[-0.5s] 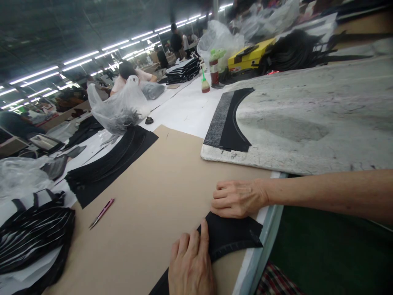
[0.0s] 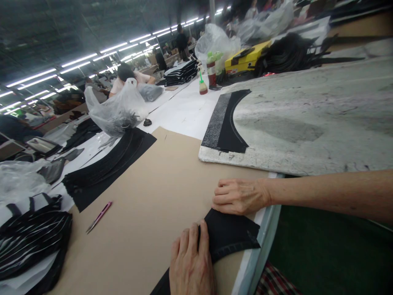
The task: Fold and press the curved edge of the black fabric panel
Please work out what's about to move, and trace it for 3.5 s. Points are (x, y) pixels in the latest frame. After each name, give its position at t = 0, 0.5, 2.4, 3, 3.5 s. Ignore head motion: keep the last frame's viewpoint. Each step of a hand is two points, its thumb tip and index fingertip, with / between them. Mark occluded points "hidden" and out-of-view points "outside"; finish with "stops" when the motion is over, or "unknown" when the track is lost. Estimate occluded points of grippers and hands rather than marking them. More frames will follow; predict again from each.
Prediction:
black curved fabric panel: (174, 276) (178, 270) outside outside outside
left hand: (197, 243)/(204, 221) (202, 239)/(208, 215) outside outside outside

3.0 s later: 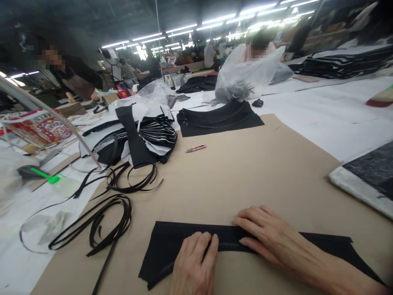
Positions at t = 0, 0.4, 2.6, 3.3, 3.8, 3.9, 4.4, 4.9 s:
black curved fabric panel: (236, 238) (230, 238) (250, 240) (229, 246) (221, 248) (221, 249) (218, 251) (215, 251)
left hand: (206, 256)/(217, 235) (203, 252)/(211, 235) (165, 244)/(175, 228) (170, 232)/(173, 229) (168, 241)/(169, 236) (167, 242)/(169, 237) (167, 240)/(168, 244) (156, 236)/(159, 233)
right hand: (244, 236)/(235, 228) (227, 232)/(217, 231) (324, 250)/(283, 235) (214, 236)/(211, 234) (199, 242)/(197, 236) (194, 244)/(193, 237) (188, 237)/(193, 245) (182, 237)/(186, 243)

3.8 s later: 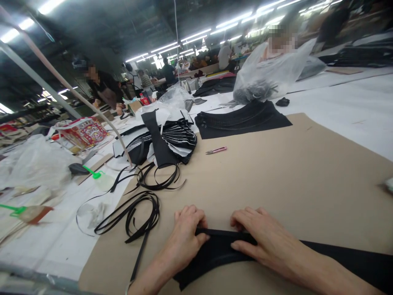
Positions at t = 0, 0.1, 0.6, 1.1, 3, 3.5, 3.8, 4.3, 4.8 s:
black curved fabric panel: (261, 248) (261, 248) (260, 250) (256, 249) hidden hidden hidden outside outside
pink thread snips: (216, 151) (216, 151) (216, 151) (216, 151) (229, 147) (286, 154) (360, 164) outside outside
left hand: (204, 235)/(205, 231) (204, 237)/(206, 232) (205, 234)/(207, 237) (195, 229)/(197, 227) unknown
right hand: (235, 240)/(233, 234) (231, 241)/(229, 234) (225, 234)/(230, 242) (218, 233)/(223, 239) (249, 144)/(235, 139) (248, 153)/(247, 152) outside unknown

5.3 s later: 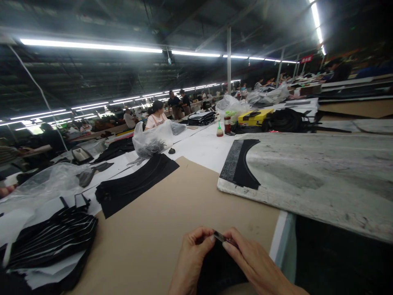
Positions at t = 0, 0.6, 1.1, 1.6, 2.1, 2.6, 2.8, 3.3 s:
black curved fabric panel: (217, 269) (216, 268) (216, 269) (212, 268) (212, 267) stops
pink thread snips: (223, 239) (223, 238) (226, 225) (227, 211) (222, 235) (219, 235) (219, 235) (227, 211)
left hand: (218, 236)/(217, 239) (218, 235)/(217, 238) (217, 234)/(217, 238) (216, 233)/(214, 237) (215, 233)/(213, 236) (215, 232)/(213, 235) (214, 232)/(213, 235) (213, 232)/(211, 232)
right hand: (224, 240)/(225, 250) (222, 238)/(224, 247) (226, 226)/(225, 233) (227, 213)/(226, 216) (223, 238)/(223, 245) (223, 238)/(220, 245) (221, 236)/(219, 244) (227, 214)/(225, 217)

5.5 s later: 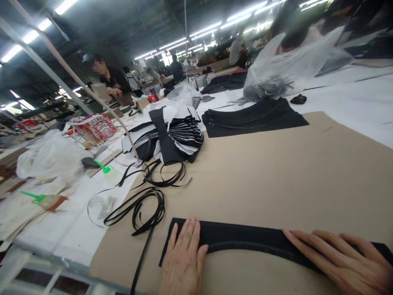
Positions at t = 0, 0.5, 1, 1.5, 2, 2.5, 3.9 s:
black curved fabric panel: (255, 238) (234, 238) (253, 239) (276, 248) (273, 243) (260, 236) (254, 235)
left hand: (201, 245)/(201, 223) (182, 237)/(184, 217) (183, 227)/(185, 212) (241, 246)/(254, 231) (251, 246)/(256, 231) (231, 223)/(235, 224) (215, 234)/(226, 223)

